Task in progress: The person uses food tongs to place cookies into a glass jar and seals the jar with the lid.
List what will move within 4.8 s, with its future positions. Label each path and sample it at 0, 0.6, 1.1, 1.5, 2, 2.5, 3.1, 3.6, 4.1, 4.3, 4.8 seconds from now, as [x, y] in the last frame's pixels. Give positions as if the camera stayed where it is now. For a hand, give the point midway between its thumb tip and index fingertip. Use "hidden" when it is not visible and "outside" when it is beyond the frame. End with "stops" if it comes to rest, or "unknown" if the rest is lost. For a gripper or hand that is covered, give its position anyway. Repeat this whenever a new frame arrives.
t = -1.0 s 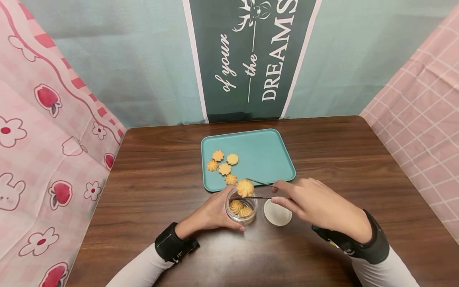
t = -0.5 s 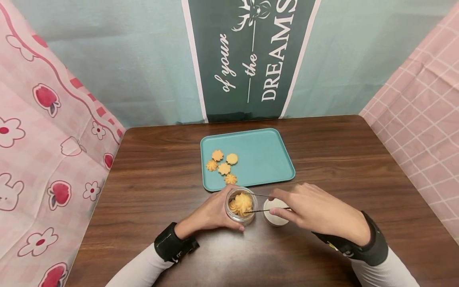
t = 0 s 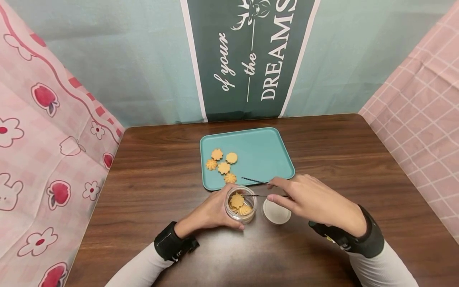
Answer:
metal food tongs: [263, 189] [254, 172] [247, 176] [245, 179] [244, 179] [244, 179] [250, 175] [254, 172] [259, 171] [263, 172] [264, 184]
golden swirl cookie: [230, 178] [230, 178] [230, 178] [230, 178] [229, 178] [230, 177] [234, 173] [237, 169] [241, 168] [243, 168] [244, 180]
right hand: [274, 196] [264, 178] [256, 180] [253, 184] [254, 185] [253, 185] [259, 182] [264, 178] [270, 176] [274, 178] [278, 191]

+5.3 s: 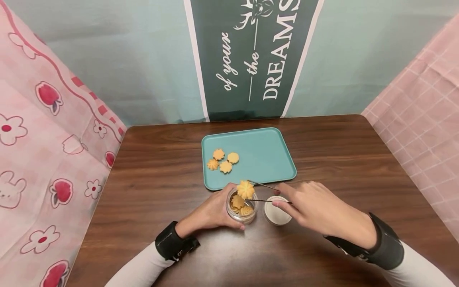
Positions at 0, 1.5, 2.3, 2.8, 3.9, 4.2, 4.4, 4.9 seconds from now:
metal food tongs: [268, 194] [264, 193] [256, 173] [252, 165] [241, 171] stops
golden swirl cookie: [245, 190] [238, 205] stops
right hand: [280, 201] [275, 199] [266, 179] [261, 171] [247, 175] stops

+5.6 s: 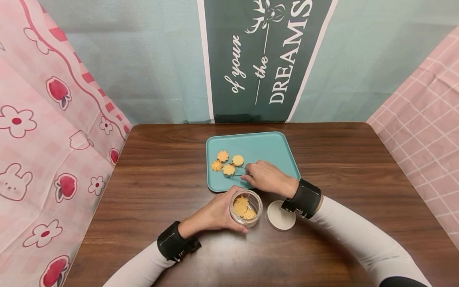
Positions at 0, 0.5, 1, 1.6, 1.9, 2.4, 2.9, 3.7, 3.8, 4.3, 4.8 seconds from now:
metal food tongs: [242, 171] [243, 171] [248, 169] [253, 173] [257, 176] [263, 179] [266, 192] [272, 204] stops
pale yellow flower-shaped cookie: [229, 170] [229, 168] [234, 165] [236, 169] [240, 172] [245, 175] [245, 187] [250, 200] [250, 201] [251, 202] [249, 206]
right hand: [250, 180] [250, 178] [257, 176] [261, 179] [266, 182] [273, 187] [277, 200] [281, 210] stops

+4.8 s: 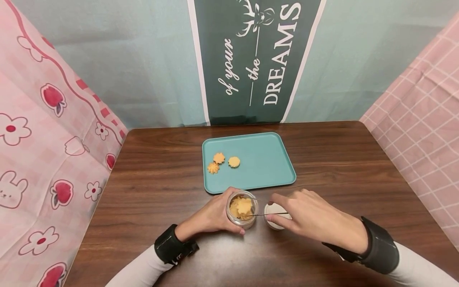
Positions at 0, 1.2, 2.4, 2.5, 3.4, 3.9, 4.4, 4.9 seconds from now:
metal food tongs: [265, 207] [265, 182] [254, 163] [254, 162] [249, 163] stops
right hand: [275, 213] [276, 188] [263, 169] [262, 168] [257, 168] [255, 169] stops

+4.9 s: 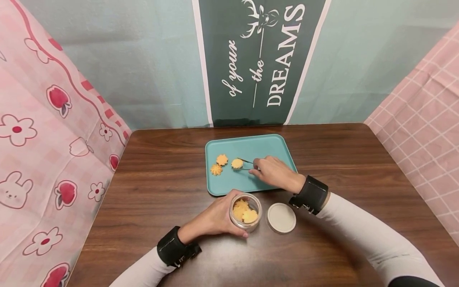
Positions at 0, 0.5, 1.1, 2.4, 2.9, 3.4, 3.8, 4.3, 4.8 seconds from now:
metal food tongs: [250, 166] [251, 165] [254, 168] [267, 188] [271, 198] [271, 202] [270, 201] [267, 191] [259, 180]
pale yellow round cookie: [237, 163] [238, 162] [240, 164] [247, 182] [249, 192] [248, 208] stops
right hand: [257, 173] [259, 172] [263, 174] [278, 195] [282, 206] [282, 210] [281, 209] [278, 198] [270, 187]

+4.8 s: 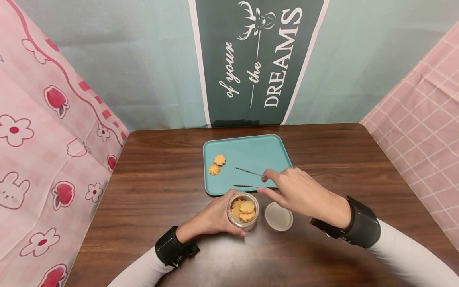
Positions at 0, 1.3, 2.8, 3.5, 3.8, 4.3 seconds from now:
metal food tongs: [256, 180] [242, 167] [231, 171] [228, 171] stops
right hand: [267, 188] [252, 174] [239, 178] [236, 178] stops

